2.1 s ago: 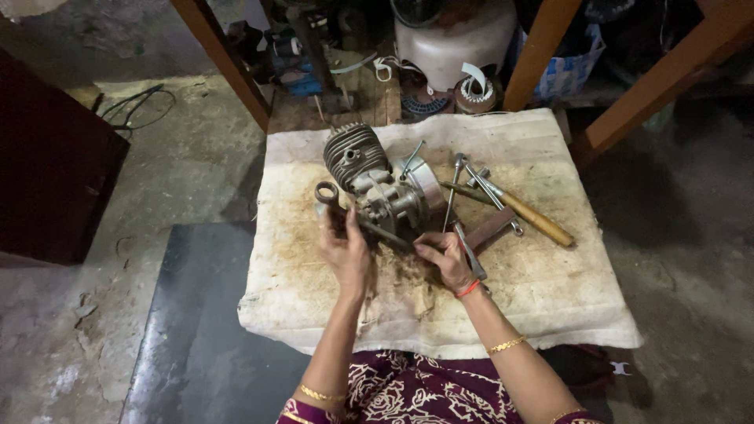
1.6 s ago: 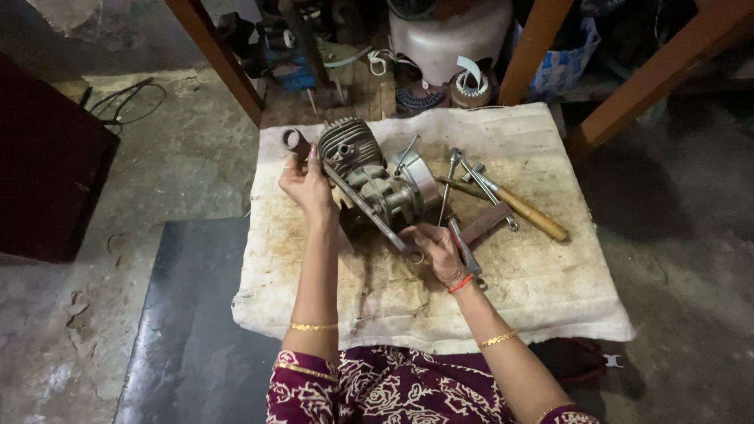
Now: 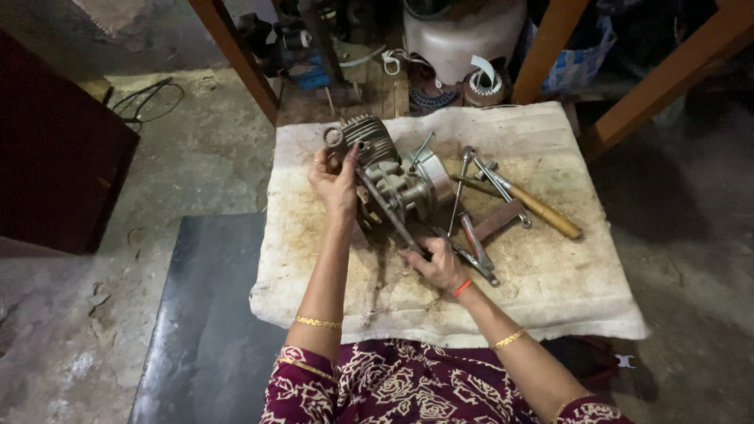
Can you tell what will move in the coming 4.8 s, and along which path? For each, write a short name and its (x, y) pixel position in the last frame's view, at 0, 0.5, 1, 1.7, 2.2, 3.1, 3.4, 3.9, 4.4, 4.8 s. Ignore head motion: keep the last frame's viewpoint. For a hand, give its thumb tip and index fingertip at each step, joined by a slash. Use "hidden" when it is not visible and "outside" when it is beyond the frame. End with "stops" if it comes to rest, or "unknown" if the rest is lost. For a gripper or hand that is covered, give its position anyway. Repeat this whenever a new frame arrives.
long offset ring spanner: (379, 200) (356, 173) (338, 171) (327, 167) (313, 148) (325, 144) (323, 138) (321, 137) (342, 167) (306, 144)
left hand: (353, 147)/(342, 139) (360, 152)/(347, 138) (331, 147)/(336, 140) (312, 150)/(313, 136) (301, 129)/(292, 113) (311, 121)/(305, 107) (311, 118)/(301, 100) (329, 149)/(322, 128) (336, 153)/(345, 151) (317, 157)/(315, 142)
right hand: (397, 251)/(388, 244) (359, 232)/(393, 222) (419, 162)/(414, 171) (410, 172)/(403, 155) (410, 174)/(401, 168) (411, 177)/(401, 174) stops

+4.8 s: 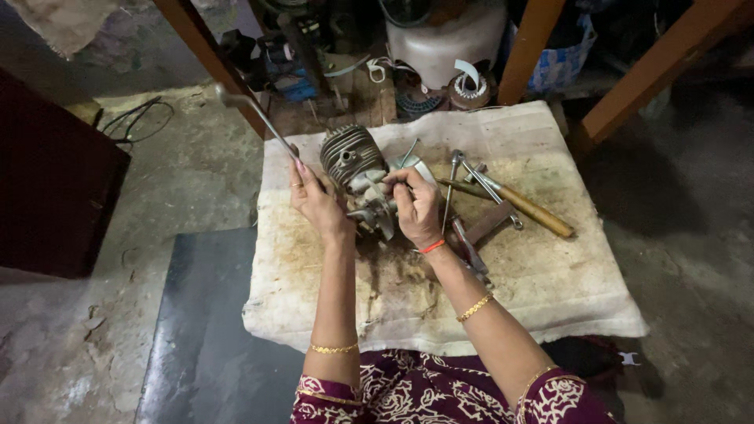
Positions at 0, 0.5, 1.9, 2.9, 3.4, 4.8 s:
long offset ring spanner: (295, 157) (280, 171) (303, 145) (328, 171) (278, 163) (298, 143)
left hand: (306, 169)/(303, 153) (301, 188)/(328, 197) (318, 154)/(336, 170) (323, 158)/(344, 163) (303, 187)/(327, 202) (322, 180)/(348, 193)

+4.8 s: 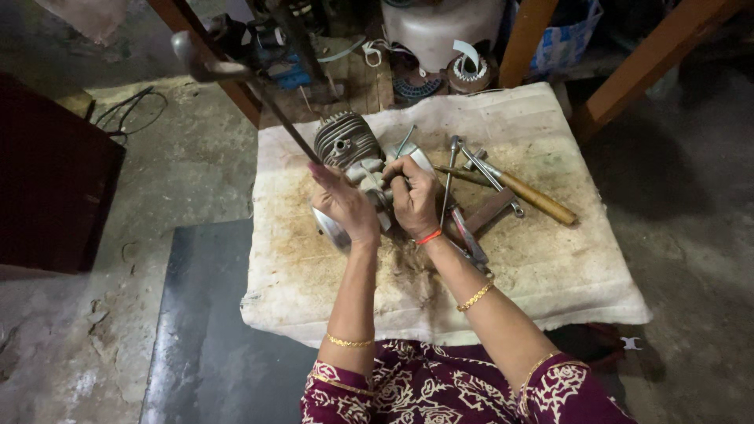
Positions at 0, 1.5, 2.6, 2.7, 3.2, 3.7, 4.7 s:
long offset ring spanner: (292, 132) (269, 172) (297, 138) (292, 133) (305, 143) (286, 171) (358, 217)
left hand: (317, 170)/(346, 182) (295, 196)/(328, 199) (323, 180)/(349, 198) (320, 166)/(346, 186) (309, 146)/(340, 174) (298, 184)/(323, 212) (367, 218)/(349, 201)

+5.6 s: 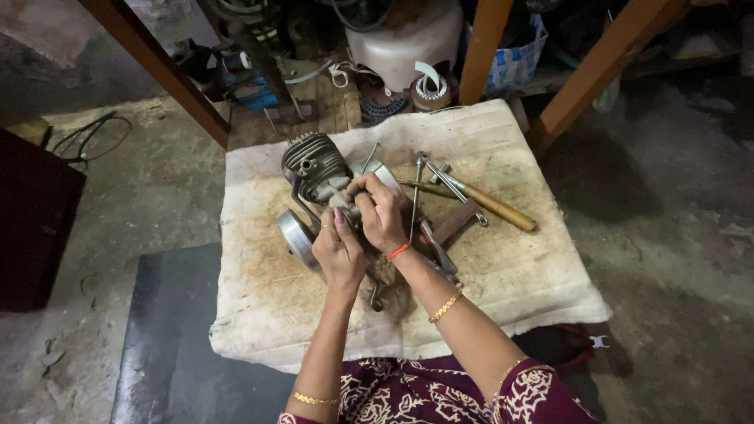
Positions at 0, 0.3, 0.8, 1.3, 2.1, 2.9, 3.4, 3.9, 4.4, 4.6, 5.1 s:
left hand: (339, 214)/(342, 213) (338, 211)/(343, 205) (344, 216)/(345, 215) (345, 212)/(348, 210) (340, 208)/(352, 217) (345, 213)/(347, 212) (341, 214)/(340, 211) (330, 207)/(342, 231) (337, 203)/(353, 228) (340, 217)/(338, 215) (329, 210)/(342, 212)
right hand: (361, 193)/(353, 194) (364, 189)/(353, 187) (384, 177)/(388, 195) (377, 178)/(390, 202) (384, 176)/(393, 198) stops

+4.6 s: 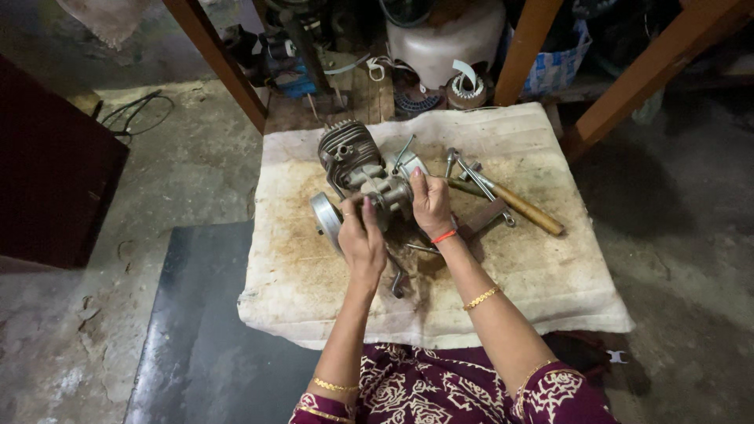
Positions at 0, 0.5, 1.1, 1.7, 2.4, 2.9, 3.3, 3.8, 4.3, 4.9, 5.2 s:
left hand: (366, 205)/(364, 203) (356, 198)/(368, 202) (368, 194)/(378, 211) (370, 198)/(374, 201) (368, 198)/(376, 197) (371, 199)/(372, 197) (373, 207)/(365, 196) (370, 200)/(374, 203) (373, 204)/(370, 195) (370, 204)/(368, 197) (366, 191)/(375, 216)

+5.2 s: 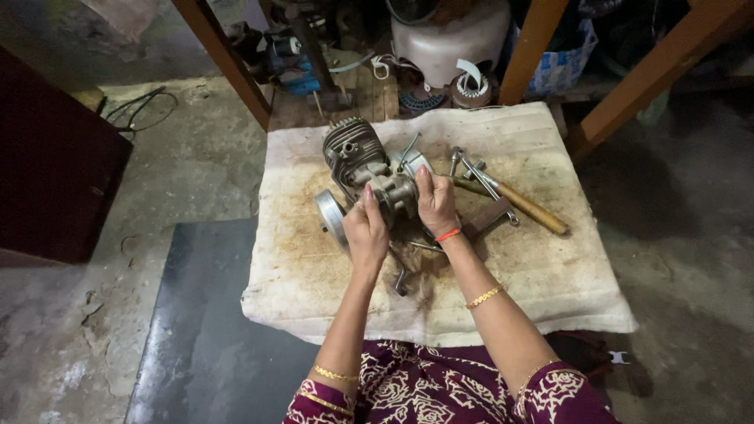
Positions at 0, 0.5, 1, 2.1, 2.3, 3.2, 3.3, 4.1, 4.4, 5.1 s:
left hand: (370, 189)/(378, 214) (376, 201)/(374, 201) (370, 200)/(369, 198) (370, 196)/(377, 200) (369, 193)/(380, 205) (369, 200)/(370, 198) (379, 206)/(371, 196) (375, 203)/(375, 196) (366, 192)/(380, 213) (372, 200)/(377, 201)

